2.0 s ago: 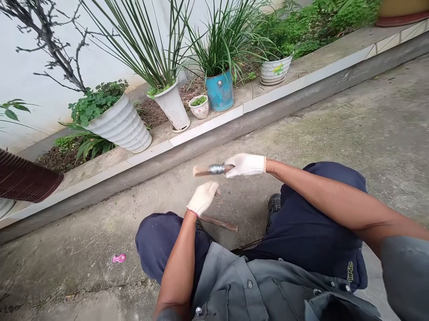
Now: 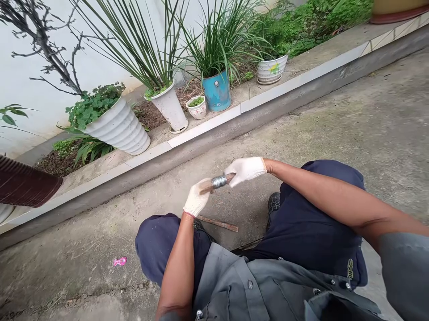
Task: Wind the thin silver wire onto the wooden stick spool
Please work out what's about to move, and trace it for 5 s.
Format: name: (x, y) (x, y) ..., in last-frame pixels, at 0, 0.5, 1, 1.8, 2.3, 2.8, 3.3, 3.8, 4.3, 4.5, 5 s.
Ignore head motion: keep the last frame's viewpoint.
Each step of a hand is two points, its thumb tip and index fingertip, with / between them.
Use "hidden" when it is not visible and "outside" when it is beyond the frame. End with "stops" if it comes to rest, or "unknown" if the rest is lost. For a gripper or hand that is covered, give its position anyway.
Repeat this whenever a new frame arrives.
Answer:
wooden stick spool with silver wire: (223, 180) (225, 169) (235, 192) (232, 183) (219, 171) (232, 171) (227, 185) (227, 167) (229, 187) (218, 164) (232, 177)
left hand: (214, 184)/(216, 191) (221, 190)/(225, 194) (223, 193)/(223, 196) (217, 188)/(221, 191) (221, 187)/(224, 193) (221, 189)/(225, 194) (221, 191)/(224, 190) (222, 190)/(225, 195) (221, 187)/(224, 190) (219, 186)/(225, 192) (221, 189)/(223, 197)
right hand: (232, 187)/(234, 182) (234, 171)/(233, 170) (245, 194)/(245, 188) (245, 181)/(243, 181) (227, 179)/(231, 176) (241, 175)/(240, 173) (239, 191)/(239, 187) (237, 169)/(236, 168) (240, 191)/(239, 188) (225, 172)/(227, 169) (243, 177)/(241, 176)

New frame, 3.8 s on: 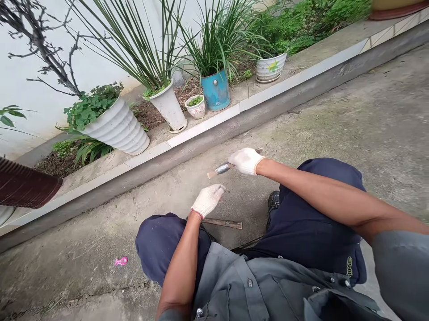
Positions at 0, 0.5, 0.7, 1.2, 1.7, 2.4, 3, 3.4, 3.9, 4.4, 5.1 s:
wooden stick spool with silver wire: (227, 167) (228, 187) (218, 163) (232, 176) (224, 183) (235, 184) (218, 159) (233, 173) (234, 189) (215, 165) (227, 171)
right hand: (236, 168)/(236, 167) (239, 191)/(239, 187) (224, 171)/(227, 168) (243, 176)/(240, 175) (235, 188)/(236, 184) (247, 185)/(245, 183) (224, 168)/(228, 166) (246, 175)/(242, 174) (247, 188)/(247, 185) (224, 172)/(225, 169) (240, 168)/(239, 167)

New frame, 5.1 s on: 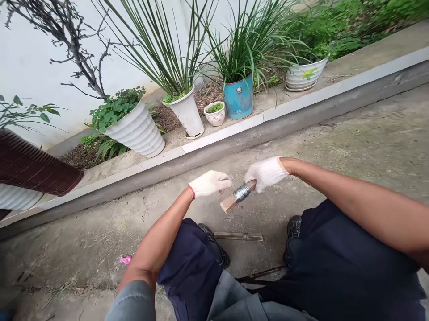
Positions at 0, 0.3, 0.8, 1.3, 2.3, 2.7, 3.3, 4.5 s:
wooden stick spool with silver wire: (245, 191) (237, 157) (246, 169) (243, 163) (250, 175) (242, 152) hidden (249, 179)
flat wooden stick: (238, 236) (238, 236) (230, 223) (231, 220) (244, 232) (246, 235) (258, 237) (258, 236)
left hand: (230, 184)/(228, 189) (227, 163)/(231, 170) (233, 178)/(229, 183) (235, 171)/(232, 182) (233, 173)/(231, 177) (240, 172)/(241, 179) (232, 171)/(231, 178) (233, 176)/(231, 183)
right hand: (260, 190)/(259, 187) (237, 168)/(245, 165) (256, 170)/(256, 168) (240, 172)/(251, 170) (256, 181)/(261, 178) (243, 157)/(250, 157) unknown

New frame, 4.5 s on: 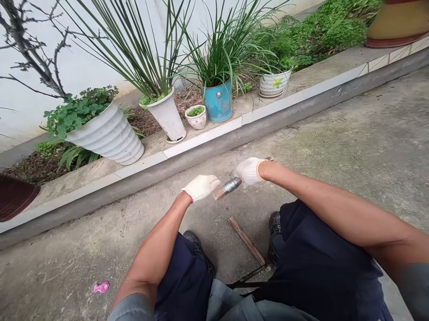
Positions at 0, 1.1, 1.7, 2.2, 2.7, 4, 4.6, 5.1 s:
wooden stick spool with silver wire: (235, 183) (229, 171) (240, 199) (215, 187) (230, 167) (239, 191) (238, 167) (227, 186)
flat wooden stick: (247, 241) (245, 241) (246, 241) (247, 240) (244, 227) (250, 209) (247, 202) (244, 198)
right hand: (245, 186)/(244, 182) (238, 173)/(236, 172) (253, 206)/(251, 200) (219, 202)/(225, 195) (233, 173)/(234, 170) (252, 190)/(249, 189) (245, 166)/(245, 166) (234, 188)/(234, 188)

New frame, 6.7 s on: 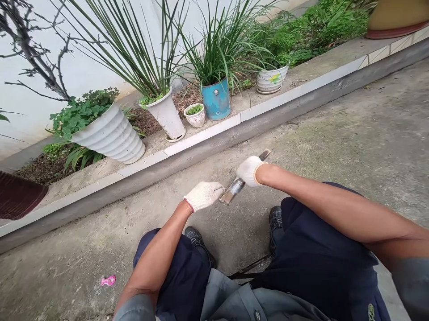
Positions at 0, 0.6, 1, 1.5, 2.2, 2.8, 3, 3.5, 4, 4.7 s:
wooden stick spool with silver wire: (240, 183) (223, 157) (238, 183) (223, 156) (232, 191) (236, 177) (236, 202) (226, 159) (233, 194) (230, 171)
flat wooden stick: (229, 188) (226, 185) (218, 183) (216, 184) (212, 192) (208, 200) (208, 200) (207, 205) (203, 207) (199, 212)
left hand: (223, 189)/(223, 195) (224, 189)/(219, 200) (219, 187)/(216, 194) (220, 184)/(214, 197) (217, 184)/(214, 192) (216, 185)/(213, 193) stops
right hand: (247, 185)/(245, 182) (231, 165)/(232, 163) (246, 186)/(244, 184) (226, 166)/(229, 164) (243, 196)/(243, 193) (248, 181)/(244, 179) (251, 199)/(249, 199) (234, 165)/(235, 163) (246, 197)/(247, 194) (242, 174)/(238, 171)

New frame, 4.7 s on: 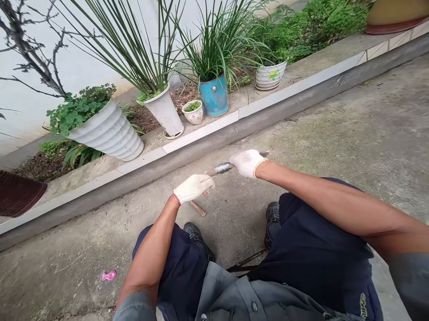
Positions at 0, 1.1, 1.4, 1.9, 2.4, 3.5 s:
wooden stick spool with silver wire: (227, 167) (229, 176) (225, 186) (221, 154) (226, 191) (226, 190)
flat wooden stick: (196, 207) (193, 212) (191, 213) (189, 221) (190, 220) (197, 222)
right hand: (239, 170)/(236, 167) (243, 177)/(239, 177) (234, 191)/(236, 188) (229, 162)/(231, 159) (236, 197)/(238, 192) (238, 192)/(239, 190)

